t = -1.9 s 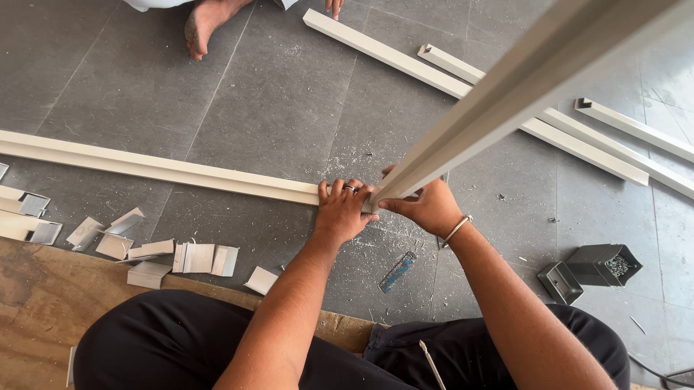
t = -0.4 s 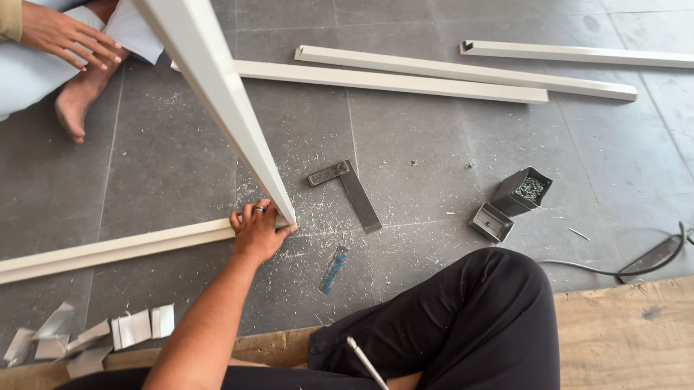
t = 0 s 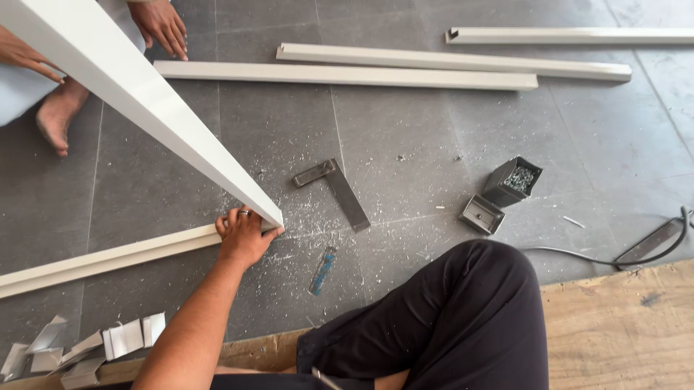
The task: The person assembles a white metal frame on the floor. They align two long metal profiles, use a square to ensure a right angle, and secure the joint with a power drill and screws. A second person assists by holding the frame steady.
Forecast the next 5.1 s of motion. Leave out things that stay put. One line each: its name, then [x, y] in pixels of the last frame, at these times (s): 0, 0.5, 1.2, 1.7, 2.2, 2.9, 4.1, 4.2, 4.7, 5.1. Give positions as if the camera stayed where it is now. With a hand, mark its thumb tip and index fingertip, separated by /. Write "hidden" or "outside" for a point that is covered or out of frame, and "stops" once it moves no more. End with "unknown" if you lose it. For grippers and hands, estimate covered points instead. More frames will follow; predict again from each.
long white metal profile: [146, 108] [114, 134] [111, 215] [93, 200] [123, 110] [133, 68] [80, 81] [61, 88] outside [217, 58]
white grooved metal profile: [114, 260] [113, 259] [105, 263] [73, 246] [43, 230] [38, 228] [26, 225] [20, 225] [17, 228] [27, 226]
red power drill: hidden [478, 162] [412, 147] [417, 143] stops
left hand: [283, 228]/[264, 210] [283, 233]/[266, 213] [283, 231]/[273, 219] [267, 233]/[261, 220] [246, 230]/[221, 202] [129, 226]/[60, 213] [230, 226]/[207, 197] [245, 222]/[225, 198] [249, 213]/[237, 191] [253, 221]/[237, 194]
right hand: [614, 322]/[591, 320] [508, 159]/[484, 168] [422, 136]/[428, 109] [270, 231]/[266, 203] [249, 218]/[251, 194] [246, 210]/[254, 186] [244, 212]/[248, 188] [242, 213]/[244, 188] [191, 203]/[195, 176] [207, 195]/[209, 170]

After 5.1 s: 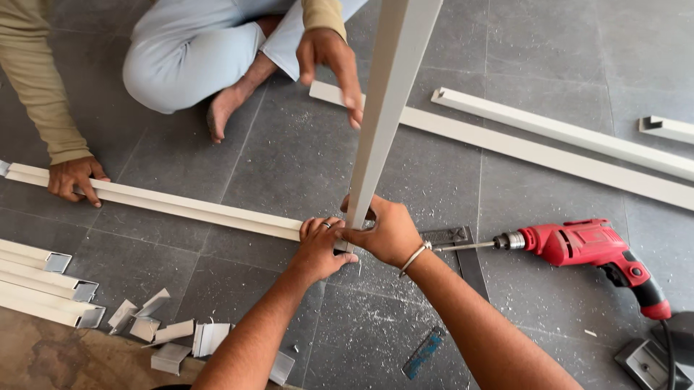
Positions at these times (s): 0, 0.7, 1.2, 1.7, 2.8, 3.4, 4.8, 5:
long white metal profile: [388, 97] [183, 102] [177, 178] [261, 221] [317, 114] [456, 129] [216, 159] [228, 146]
white grooved metal profile: [173, 204] [161, 202] hidden hidden [254, 223] [252, 222] [161, 200] [162, 200]
left hand: [356, 261]/[349, 227] [347, 250]/[345, 235] [351, 255]/[348, 236] [349, 260]/[345, 240] [351, 260]/[342, 243] [355, 259]/[347, 225] [351, 248]/[350, 220] [351, 251]/[348, 220]
right hand: [339, 236]/[346, 208] [325, 250]/[332, 213] [349, 257]/[348, 209] [676, 259]/[686, 242] [576, 277]/[584, 277] [425, 258]/[425, 254] [305, 241]/[318, 200] [308, 238]/[320, 199]

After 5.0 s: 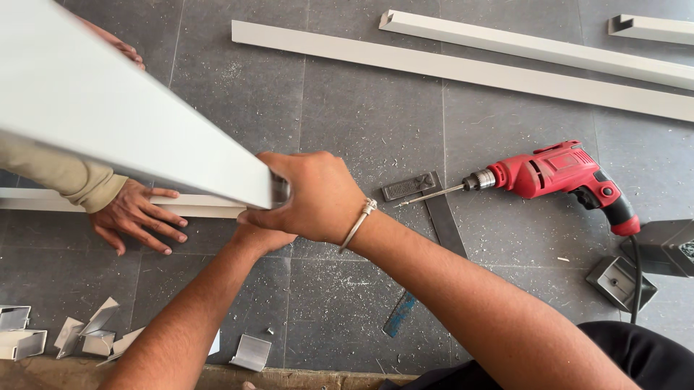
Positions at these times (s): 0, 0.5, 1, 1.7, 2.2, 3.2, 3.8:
long white metal profile: [119, 119] [119, 129] [131, 134] [180, 187] [169, 206] [160, 220] [172, 274]
white grooved metal profile: [60, 200] [46, 199] [47, 200] hidden hidden hidden [202, 207]
red power drill: [555, 173] [555, 173] [555, 173] [555, 173] [548, 177] [568, 219] [500, 257]
left hand: [313, 216]/[304, 182] [309, 221]/[302, 190] [301, 233]/[301, 194] [311, 226]/[309, 215] [309, 225]/[308, 215] [310, 232]/[307, 210] [310, 234]/[304, 212]
right hand: [245, 220]/[254, 169] [266, 226]/[266, 171] [262, 227]/[270, 170] [519, 130]/[530, 114] [576, 145]/[565, 184] [616, 245]/[571, 240] [533, 263]/[506, 265]

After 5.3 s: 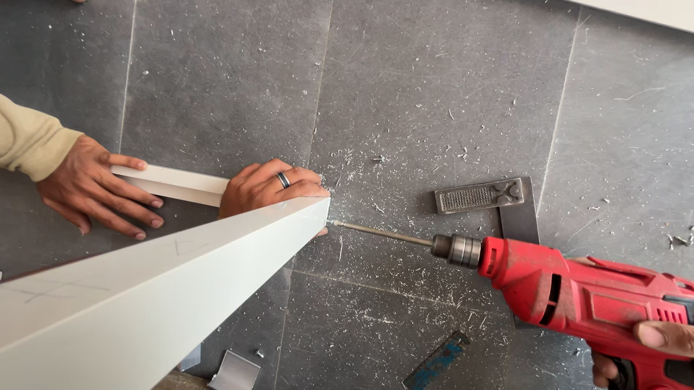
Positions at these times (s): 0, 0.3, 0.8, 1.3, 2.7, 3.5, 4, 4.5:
long white metal profile: [163, 298] [153, 295] [190, 277] [190, 275] [175, 292] [170, 288] [174, 276] [163, 279]
red power drill: [586, 303] [594, 295] [592, 295] [594, 297] [601, 296] [605, 298] stops
right hand: [637, 325]/[582, 296] [644, 315]/[582, 295] [641, 310]/[584, 305] [645, 314]/[584, 303] [665, 323]/[590, 298] [667, 322]/[611, 332] [663, 328]/[607, 332] [661, 330]/[606, 326]

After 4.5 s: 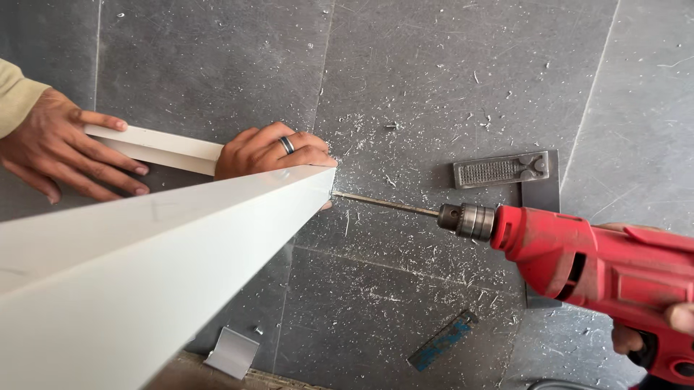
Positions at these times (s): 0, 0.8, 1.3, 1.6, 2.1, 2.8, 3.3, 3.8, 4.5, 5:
long white metal profile: hidden hidden hidden hidden hidden hidden hidden outside [247, 160] [162, 93]
white grooved metal profile: [163, 149] [56, 121] outside outside outside outside outside [155, 110] [185, 111] [164, 108]
red power drill: [605, 276] [584, 255] [579, 245] [605, 250] [639, 287] [639, 287] [639, 287] [639, 287] [673, 243] [689, 239]
left hand: [334, 206]/[330, 164] [310, 195]/[320, 164] [307, 171]/[317, 139] [273, 142]/[274, 140] [285, 170]/[278, 134] [310, 177]/[295, 113] [325, 168]/[327, 124] [338, 182]/[313, 142] [328, 176]/[313, 131] unknown
right hand: [659, 307]/[602, 302] [637, 275]/[589, 265] [634, 264]/[583, 260] [654, 264]/[607, 258] [494, 212]/[516, 170] [344, 164]/[363, 127] [327, 172]/[336, 131] outside outside/[678, 280] outside

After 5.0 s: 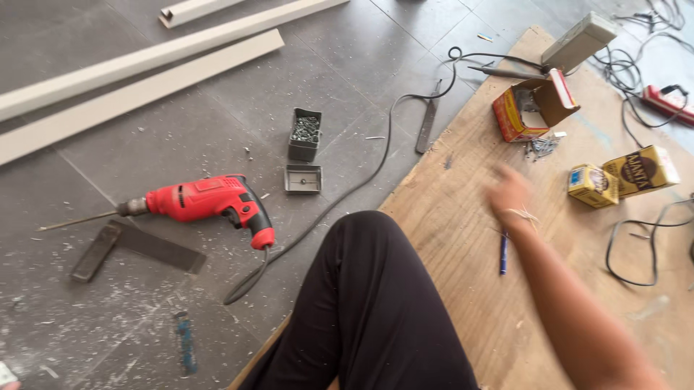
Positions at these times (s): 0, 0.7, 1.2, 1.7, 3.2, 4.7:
yellow screwdriver with green handle: [407, 215] [223, 217] [101, 283] [108, 282] [147, 277] [168, 155]
right hand: [480, 184]/[489, 167] [294, 216]/[276, 197] [166, 261]/[149, 253] [164, 260]/[148, 254] [194, 256]/[173, 251] [310, 110]/[310, 104]

